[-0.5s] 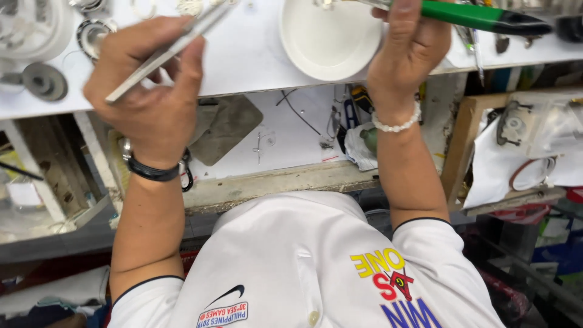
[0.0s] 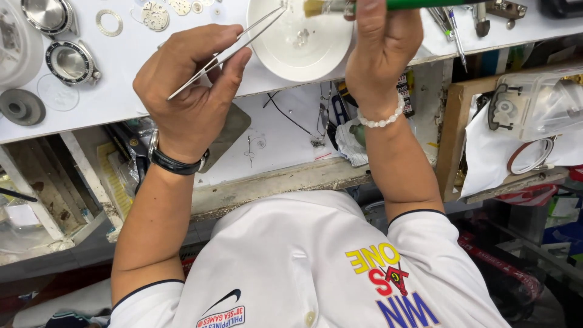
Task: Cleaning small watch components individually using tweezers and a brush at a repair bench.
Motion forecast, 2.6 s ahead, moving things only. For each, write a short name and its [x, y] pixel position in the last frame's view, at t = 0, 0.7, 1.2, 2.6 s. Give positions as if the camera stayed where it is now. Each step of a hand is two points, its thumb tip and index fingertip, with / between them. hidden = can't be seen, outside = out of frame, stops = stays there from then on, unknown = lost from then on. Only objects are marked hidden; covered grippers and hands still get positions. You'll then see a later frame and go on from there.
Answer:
metal tweezers: [228, 52] [231, 66] [232, 66] [226, 60]
green-handled brush: [401, 3] [343, 10] [343, 11] hidden
tiny watch component: [287, 6] [303, 33] [303, 33] [286, 27]
left hand: [246, 48]/[231, 35] [250, 63]/[239, 52] [253, 63]/[241, 52] [243, 55]/[234, 45]

